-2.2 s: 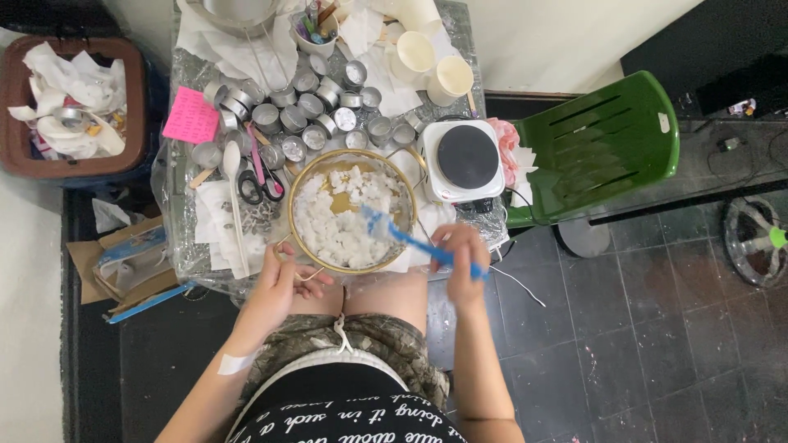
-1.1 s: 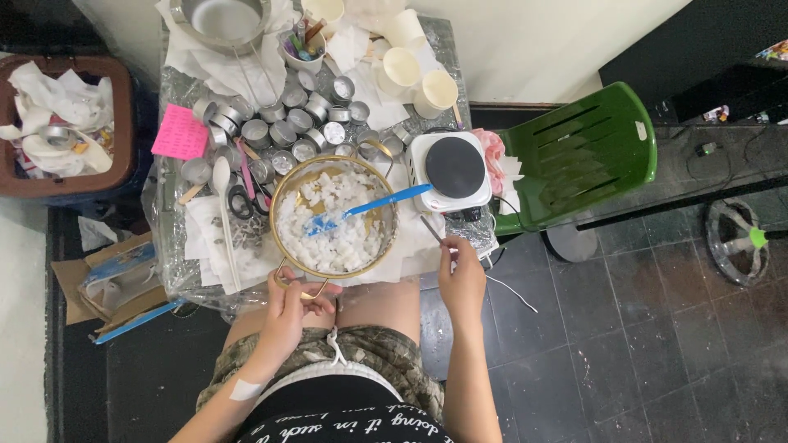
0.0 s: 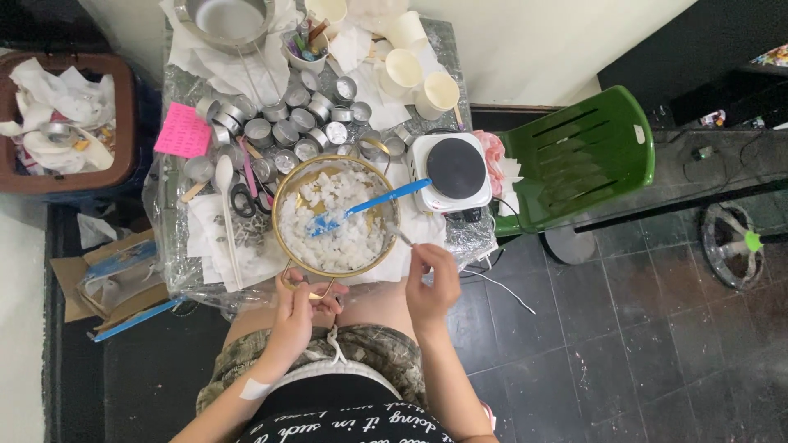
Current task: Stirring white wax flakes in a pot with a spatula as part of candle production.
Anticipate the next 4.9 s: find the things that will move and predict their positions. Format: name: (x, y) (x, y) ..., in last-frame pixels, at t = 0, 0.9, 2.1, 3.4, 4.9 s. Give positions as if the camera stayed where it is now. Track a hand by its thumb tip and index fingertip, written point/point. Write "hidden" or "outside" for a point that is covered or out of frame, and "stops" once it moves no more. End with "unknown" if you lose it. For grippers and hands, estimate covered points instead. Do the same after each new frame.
blue spatula: (368, 204) (368, 204) (368, 204) (351, 241) (374, 236)
thin metal scraper tool: (404, 239) (413, 211) (395, 249) hidden hidden
left hand: (302, 282)/(304, 279) (303, 283)/(306, 280) (304, 282)/(306, 280) (290, 267)/(290, 262) (350, 258)/(342, 234)
right hand: (416, 248)/(417, 244) (430, 215)/(426, 211) (404, 255)/(406, 255) (376, 241)/(385, 237) (408, 243)/(395, 213)

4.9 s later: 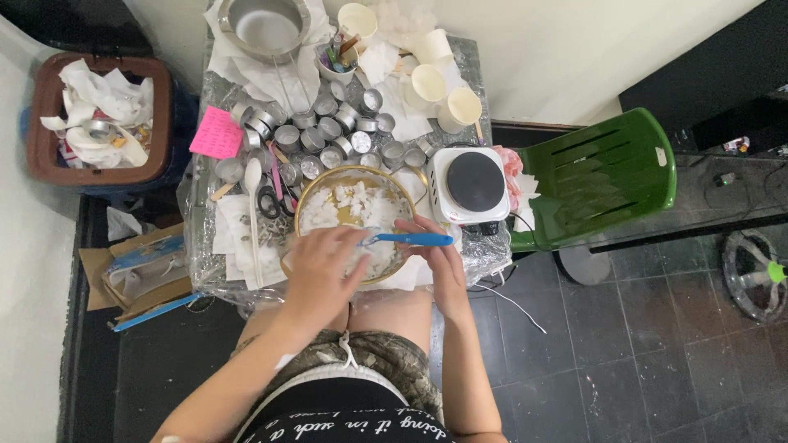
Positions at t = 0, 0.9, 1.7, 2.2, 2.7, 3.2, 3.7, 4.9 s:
blue spatula: (394, 239) (394, 239) (431, 234) (438, 223) (415, 291) (399, 227) (423, 232) (397, 267)
left hand: (370, 258)/(365, 233) (371, 227)/(363, 227) (296, 269)/(295, 287) (305, 274)/(321, 289) (319, 279)/(330, 294) (308, 288)/(320, 303) (308, 279)/(319, 296) (305, 278)/(314, 289)
right hand: (428, 247)/(417, 218) (423, 246)/(415, 231) (441, 233)/(438, 244) (455, 185)/(444, 209) (421, 280)/(416, 288) (416, 220)/(419, 214) (438, 217)/(446, 232) (403, 274)/(410, 278)

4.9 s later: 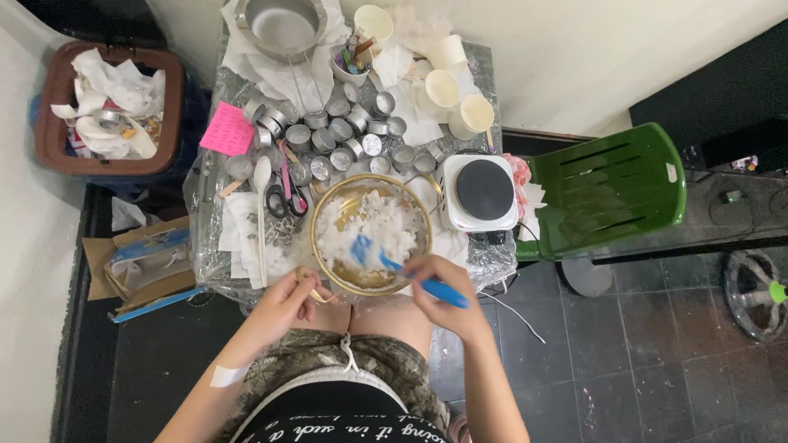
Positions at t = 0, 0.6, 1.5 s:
blue spatula: (406, 272) (415, 270) (432, 253)
left hand: (312, 280)/(321, 290) (294, 240)/(302, 245) (291, 234)/(299, 246)
right hand: (412, 279)/(419, 283) (429, 256)/(425, 272) (438, 238)/(434, 252)

